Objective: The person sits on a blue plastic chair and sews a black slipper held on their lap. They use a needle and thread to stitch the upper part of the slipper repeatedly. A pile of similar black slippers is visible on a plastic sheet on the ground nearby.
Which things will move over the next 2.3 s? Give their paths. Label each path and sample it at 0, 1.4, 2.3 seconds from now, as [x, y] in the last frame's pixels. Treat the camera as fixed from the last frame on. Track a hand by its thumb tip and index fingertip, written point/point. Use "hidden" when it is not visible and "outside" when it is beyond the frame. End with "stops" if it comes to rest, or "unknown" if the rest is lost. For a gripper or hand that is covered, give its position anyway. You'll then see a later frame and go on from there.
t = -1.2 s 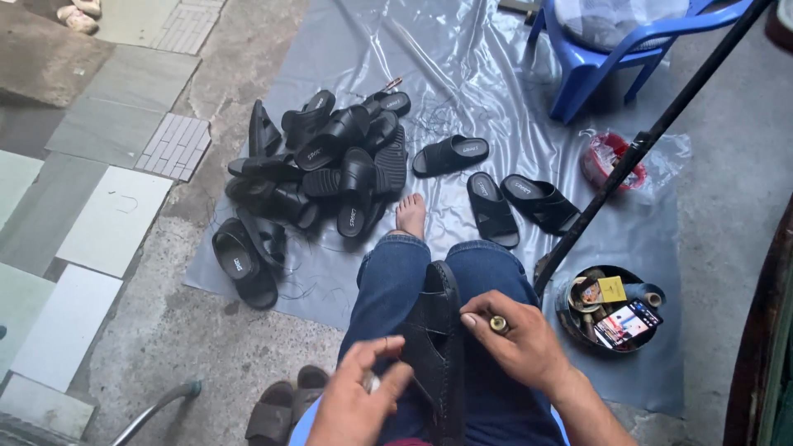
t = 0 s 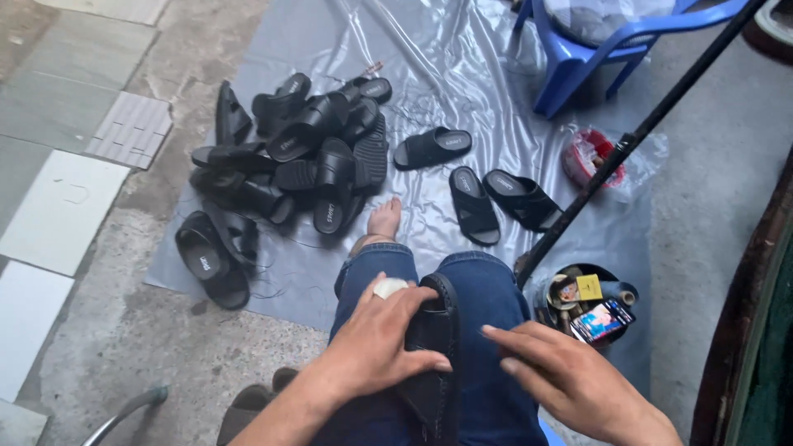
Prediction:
right hand: [510, 365]/[480, 329] [486, 355]/[455, 332] [477, 339]/[457, 322]

